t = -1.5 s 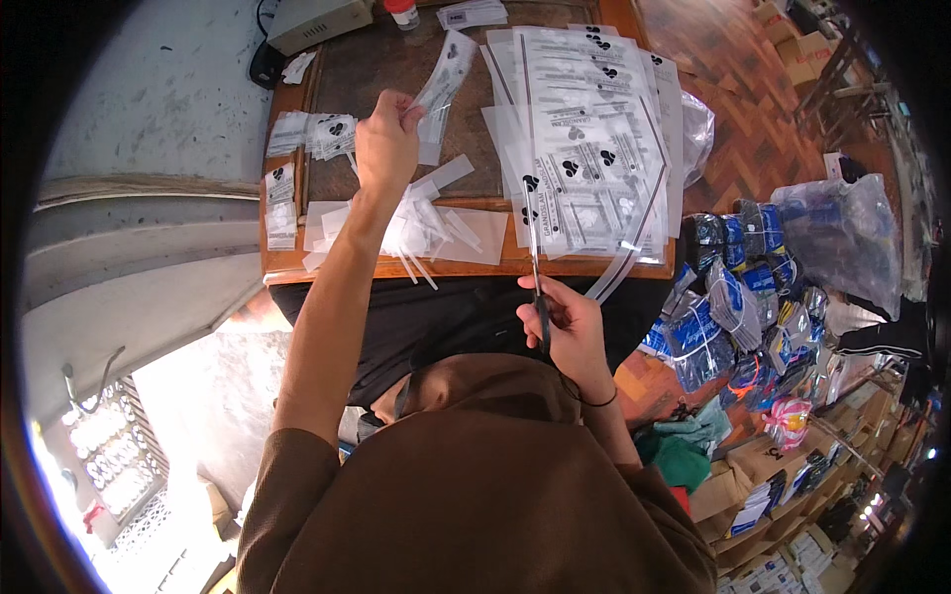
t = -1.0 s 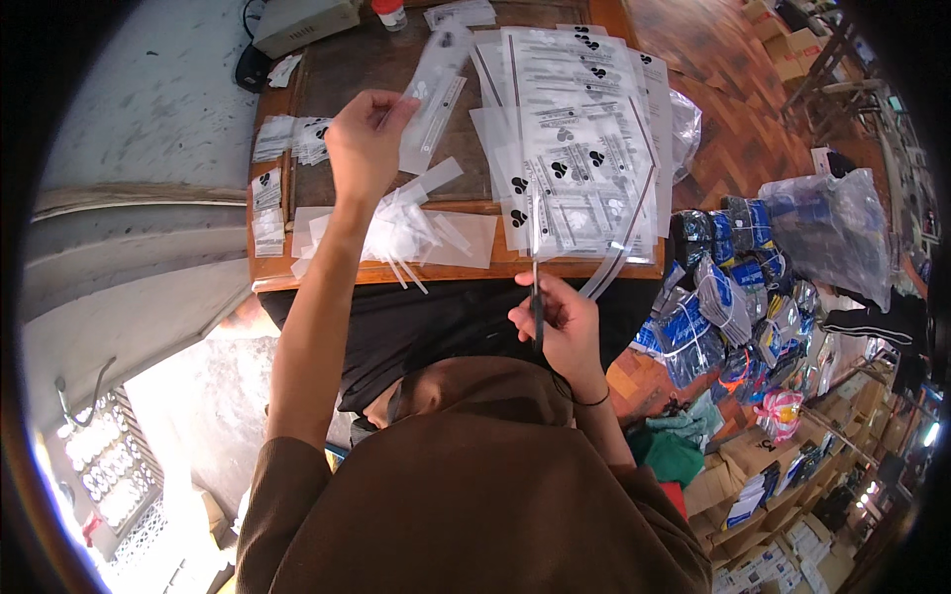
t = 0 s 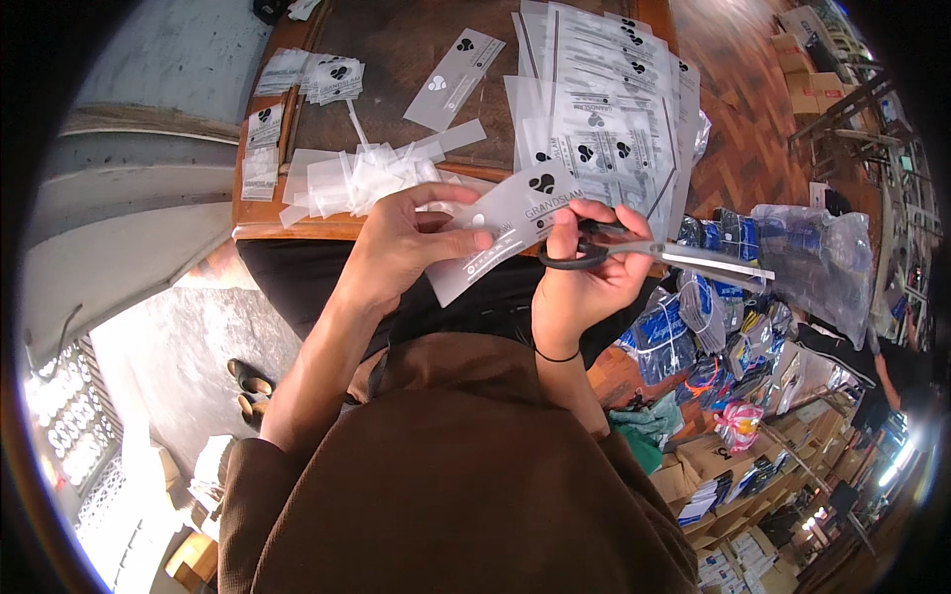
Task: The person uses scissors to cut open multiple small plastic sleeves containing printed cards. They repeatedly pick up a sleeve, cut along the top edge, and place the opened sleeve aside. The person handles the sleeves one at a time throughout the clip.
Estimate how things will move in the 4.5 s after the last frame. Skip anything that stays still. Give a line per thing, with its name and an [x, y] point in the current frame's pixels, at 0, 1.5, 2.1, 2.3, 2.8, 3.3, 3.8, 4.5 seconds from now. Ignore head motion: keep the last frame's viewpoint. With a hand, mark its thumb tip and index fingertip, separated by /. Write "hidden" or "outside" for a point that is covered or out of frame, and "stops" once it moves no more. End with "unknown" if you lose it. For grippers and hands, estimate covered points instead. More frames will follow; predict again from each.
black-handled scissors: [642, 248] [548, 294] [543, 293] [542, 291] [544, 288] [545, 283] [551, 281] [562, 260]
translucent label strip with white logo: [501, 227] [509, 252] [506, 251] [505, 246] [502, 243] [501, 237] [503, 236] [490, 213]
left hand: [486, 241]/[472, 207] [505, 250]/[494, 238] [503, 246]/[493, 237] [500, 245]/[488, 237] [499, 241]/[487, 233] [503, 237]/[490, 227] [512, 234]/[505, 227] [500, 202]/[495, 181]
right hand: [557, 212]/[619, 203] [539, 358]/[537, 307] [534, 355]/[534, 306] [532, 350]/[534, 305] [535, 341]/[536, 300] [534, 335]/[538, 297] [539, 331]/[540, 294] [528, 298]/[538, 256]

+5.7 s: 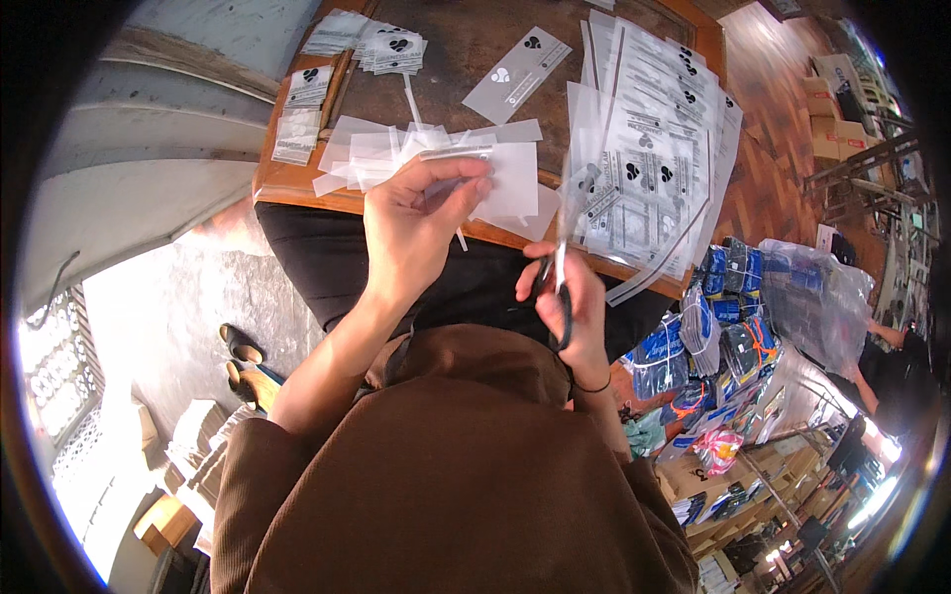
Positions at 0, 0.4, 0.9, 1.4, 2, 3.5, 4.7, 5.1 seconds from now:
black-handled scissors: [560, 264] [513, 264] [515, 264] [517, 263] [517, 263] [566, 202] [500, 267] [501, 268]
translucent label strip with white logo: [458, 163] [465, 165] [470, 174] [472, 176] [473, 176] [506, 193] [459, 193] [453, 196]
left hand: [479, 185]/[476, 167] [491, 189]/[484, 169] [497, 197]/[492, 177] [495, 198]/[488, 177] [497, 198]/[491, 175] [459, 197]/[500, 171] [472, 200]/[467, 184] [474, 200]/[468, 186]
right hand: [530, 297]/[530, 256] [490, 319]/[494, 271] [490, 315]/[495, 266] [493, 315]/[500, 268] [493, 314]/[501, 271] [499, 226]/[529, 196] [481, 306]/[485, 267] [483, 300]/[487, 269]

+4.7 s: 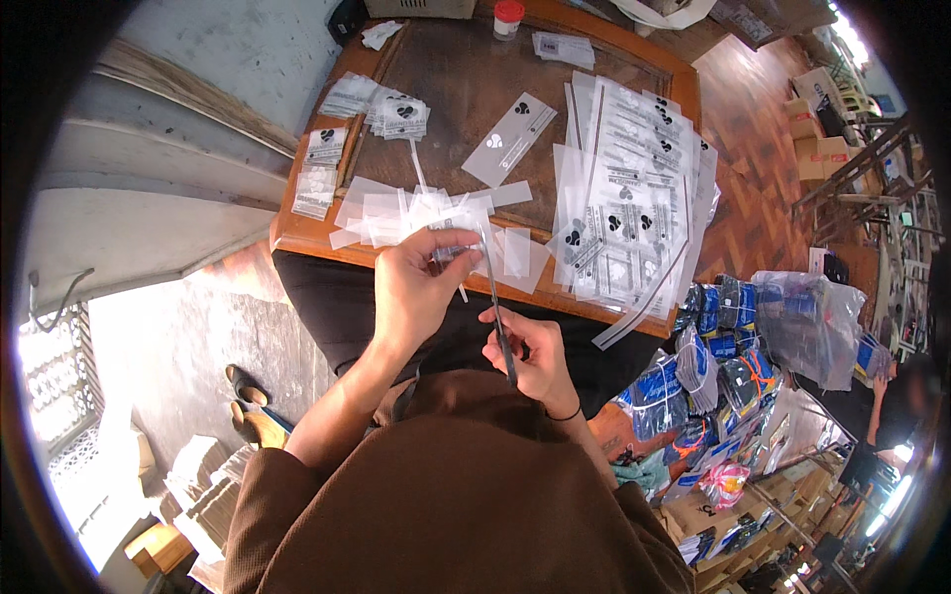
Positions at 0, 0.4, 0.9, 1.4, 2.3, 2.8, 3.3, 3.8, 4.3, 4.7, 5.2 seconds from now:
black-handled scissors: [498, 316] [499, 318] [500, 336] [496, 320] [498, 322] [498, 315] [506, 304] [505, 307] [500, 304] [532, 317] [565, 319]
translucent label strip with white logo: [461, 251] [455, 253] [461, 269] [459, 258] [458, 271] [464, 269] [382, 232] [313, 188] stops
left hand: [472, 257]/[467, 242] [474, 257]/[469, 244] [475, 276]/[471, 260] [469, 265]/[467, 250] [473, 273]/[470, 260] [478, 273]/[476, 258] [409, 228]/[386, 192] [311, 197]/[319, 193] [302, 184]/[291, 181] [513, 238]/[534, 214] [569, 257]/[605, 247]
right hand: [481, 352]/[484, 317] [484, 347]/[486, 319] [487, 362]/[490, 340] [482, 357]/[485, 331] [485, 356]/[486, 336] [485, 342]/[486, 325] [492, 334]/[492, 310] [491, 338]/[493, 312] [487, 343]/[493, 314] [506, 349]/[519, 315] [534, 347]/[548, 318]

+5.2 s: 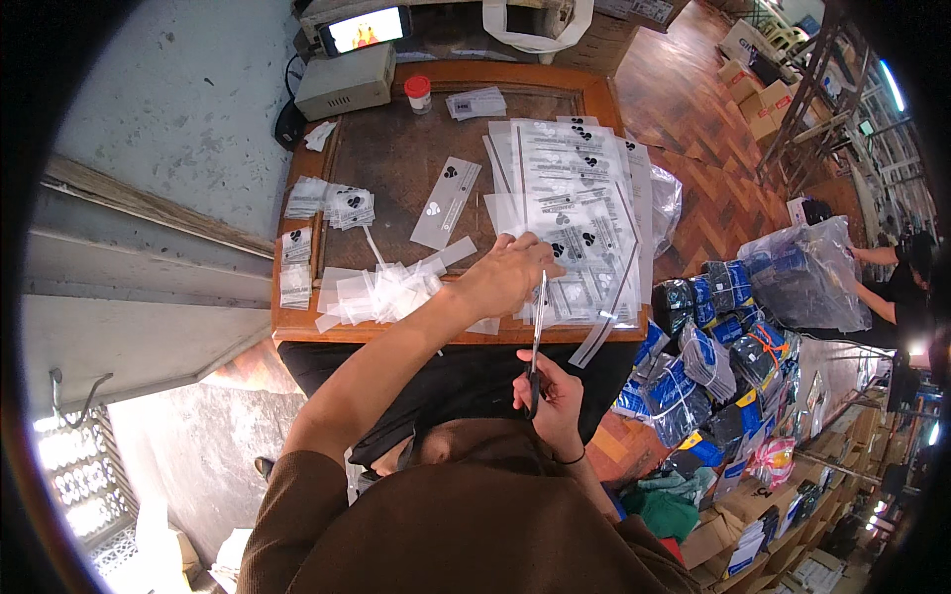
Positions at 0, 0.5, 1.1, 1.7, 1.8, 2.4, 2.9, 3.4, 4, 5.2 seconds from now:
black-handled scissors: [535, 349] [532, 345] [540, 348] [517, 287] [500, 285] [485, 343] [482, 345] stops
translucent Grandslam label with black logo: [530, 275] [531, 272] [531, 255] [471, 286] [458, 304] [437, 285] stops
left hand: [528, 293]/[559, 273] [532, 268]/[538, 258] [518, 240]/[514, 227] [463, 299]/[457, 282] [461, 319]/[465, 311] [444, 288]/[453, 281] [439, 289]/[448, 277] [440, 291]/[447, 277] [438, 292]/[447, 279] [434, 289]/[439, 283]
right hand: [513, 381]/[519, 352] [514, 374]/[515, 350] [522, 369]/[527, 345] [486, 306]/[496, 274] [479, 327]/[482, 292] [476, 386]/[474, 353] [474, 384]/[472, 351] unknown

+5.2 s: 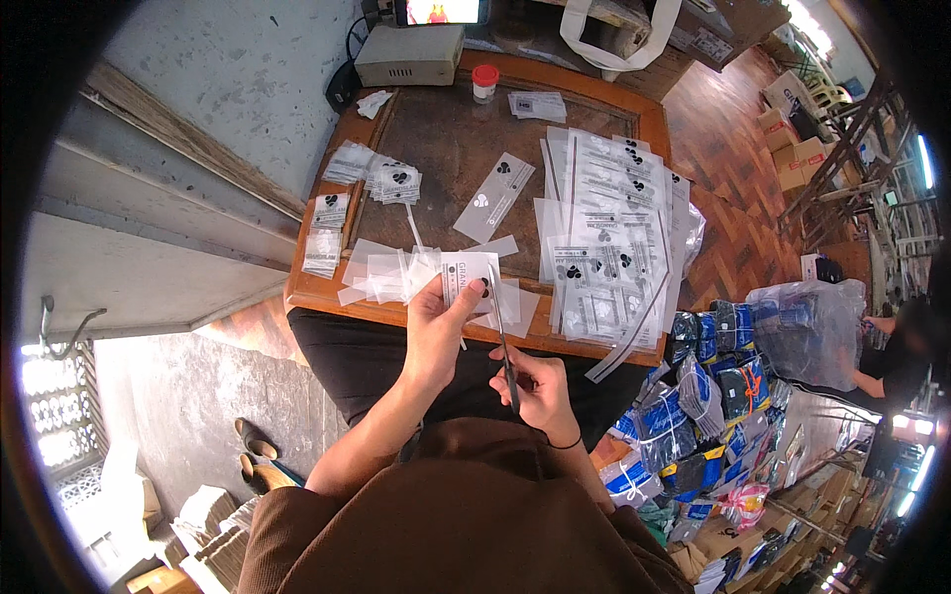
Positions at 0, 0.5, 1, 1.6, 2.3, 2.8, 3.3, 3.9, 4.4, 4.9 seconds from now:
translucent Grandslam label with black logo: [471, 282] [462, 272] [442, 267] [455, 273] [463, 280] [479, 294] [479, 294] [475, 293] [470, 294] [467, 292]
left hand: [474, 282]/[479, 276] [465, 278]/[464, 279] [446, 265]/[449, 271] [460, 272]/[466, 270] [470, 284]/[474, 280] [489, 298]/[492, 290] [490, 300]/[491, 290] [486, 298]/[489, 289] [482, 296]/[487, 289] [476, 296]/[473, 291]
right hand: [489, 381]/[493, 356] [491, 391]/[493, 361] [497, 408]/[494, 376] [504, 414]/[494, 384] [501, 405]/[498, 372] [501, 389]/[500, 358] [501, 389]/[502, 358] [498, 384]/[500, 359] [495, 380]/[497, 360] [488, 369]/[488, 358]

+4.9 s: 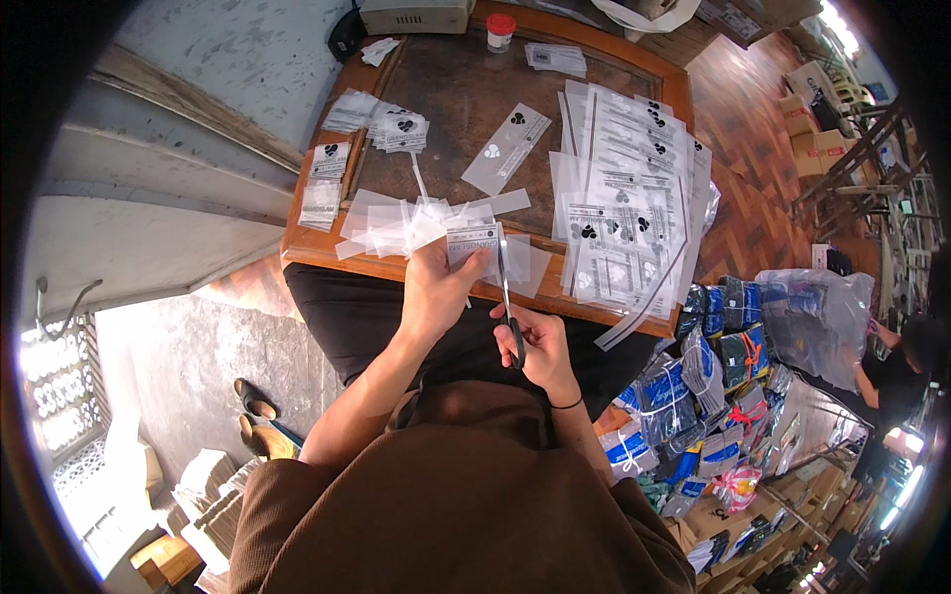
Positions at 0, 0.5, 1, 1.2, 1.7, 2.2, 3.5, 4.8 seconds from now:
black-handled scissors: [507, 303] [520, 298] [525, 302] [527, 307] [559, 330] [586, 323] [554, 304] [526, 310]
translucent Grandslam label with black logo: [473, 248] [423, 216] [328, 149] stops
translucent Grandslam label with black logo: [588, 224] [588, 224] [588, 224] [588, 224] [588, 224] [597, 220] [506, 240] [497, 228]
left hand: [483, 253]/[480, 247] [434, 221]/[422, 215] [320, 155]/[322, 131] [318, 152]/[318, 125] [419, 156]/[418, 127] [579, 235]/[599, 202] [511, 240]/[518, 232] [504, 230]/[512, 221]
right hand: [493, 330]/[492, 319] [506, 324]/[503, 308] [511, 331]/[510, 310] [512, 340]/[511, 315] [535, 356]/[541, 327] [560, 347]/[568, 319] [531, 342]/[528, 297] [504, 350]/[510, 314]

